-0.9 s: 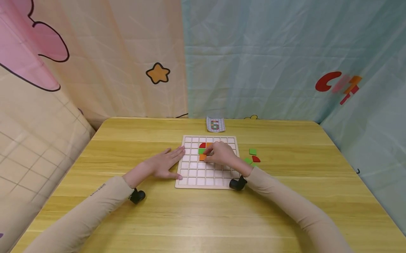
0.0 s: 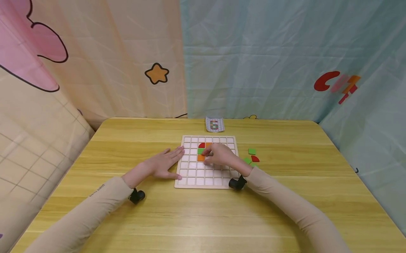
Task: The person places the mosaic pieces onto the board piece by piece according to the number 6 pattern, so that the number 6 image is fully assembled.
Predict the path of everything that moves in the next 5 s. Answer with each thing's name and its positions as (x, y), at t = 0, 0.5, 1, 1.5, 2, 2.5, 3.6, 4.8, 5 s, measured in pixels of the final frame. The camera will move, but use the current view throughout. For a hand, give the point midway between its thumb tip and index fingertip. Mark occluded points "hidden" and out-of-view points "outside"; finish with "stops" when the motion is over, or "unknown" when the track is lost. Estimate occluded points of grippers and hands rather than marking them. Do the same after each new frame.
green square tile: (252, 151) (252, 151) (252, 151) (252, 151) (252, 151) (251, 150) (248, 149) (223, 148) (218, 149)
right hand: (201, 160) (209, 156) (228, 150) (248, 149) (255, 150) (252, 150) (249, 150) (222, 151) (217, 151)

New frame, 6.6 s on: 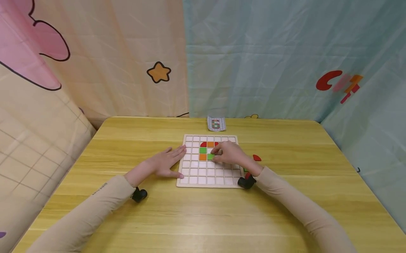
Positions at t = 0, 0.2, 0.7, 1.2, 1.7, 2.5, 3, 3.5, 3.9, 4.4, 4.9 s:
red quarter-circle tile: (257, 157) (257, 157) (257, 157) (257, 157) (257, 157) (257, 157) (256, 154) (247, 152) (234, 151) (221, 154) (218, 156)
right hand: (210, 158) (210, 158) (221, 154) (245, 152) (256, 159) (255, 160) (254, 157) (244, 154) (232, 154) (219, 157) (216, 158)

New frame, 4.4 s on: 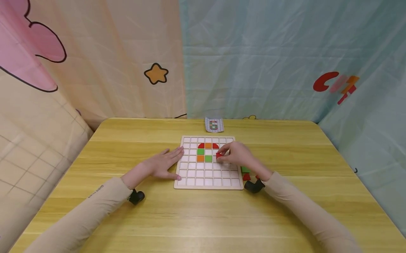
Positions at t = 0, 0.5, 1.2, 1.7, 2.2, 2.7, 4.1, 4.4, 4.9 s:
green square tile: (246, 162) (246, 162) (246, 162) (246, 162) (246, 162) (246, 162) (247, 158) (245, 157) (239, 157)
right hand: (216, 158) (213, 160) (213, 160) (222, 156) (238, 156) (245, 161) (248, 159) (246, 159) (239, 160)

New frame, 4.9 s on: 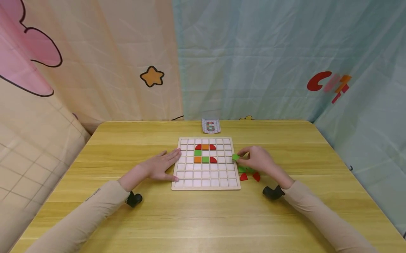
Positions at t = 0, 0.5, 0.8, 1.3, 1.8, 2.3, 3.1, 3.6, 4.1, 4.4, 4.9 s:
green square tile: (235, 157) (228, 159) (221, 161) (215, 165) stops
right hand: (236, 160) (228, 162) (222, 164) (215, 167) (214, 168) (214, 168) (213, 166) stops

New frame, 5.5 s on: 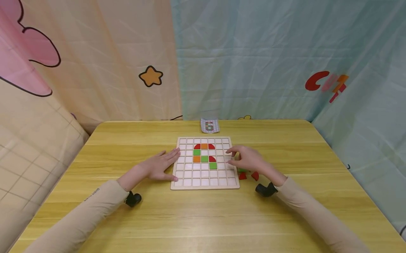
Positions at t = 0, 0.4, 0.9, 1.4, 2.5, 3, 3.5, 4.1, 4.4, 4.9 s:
red quarter-circle tile: (255, 176) (255, 176) (255, 176) (255, 176) (256, 178) (256, 176) (252, 170) (237, 167) (230, 167) (221, 169)
right hand: (226, 160) (241, 161) (251, 164) (255, 170) (255, 179) (255, 178) (251, 174) (236, 169) (229, 170) (220, 172)

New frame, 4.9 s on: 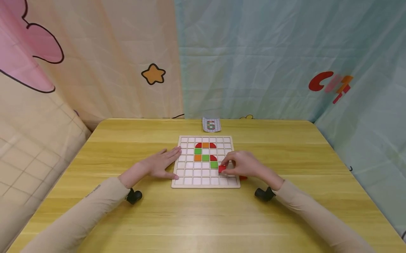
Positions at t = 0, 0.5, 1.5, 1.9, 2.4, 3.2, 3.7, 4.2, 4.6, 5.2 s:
red quarter-circle tile: (222, 169) (216, 171) stops
green square tile: (251, 167) (251, 167) (251, 167) (251, 167) (251, 167) (251, 167) (251, 167) (251, 166) (248, 162) (231, 161)
right hand: (221, 172) (215, 173) (213, 173) (223, 163) (240, 158) (254, 170) (252, 170) (252, 169) (248, 165) (231, 164)

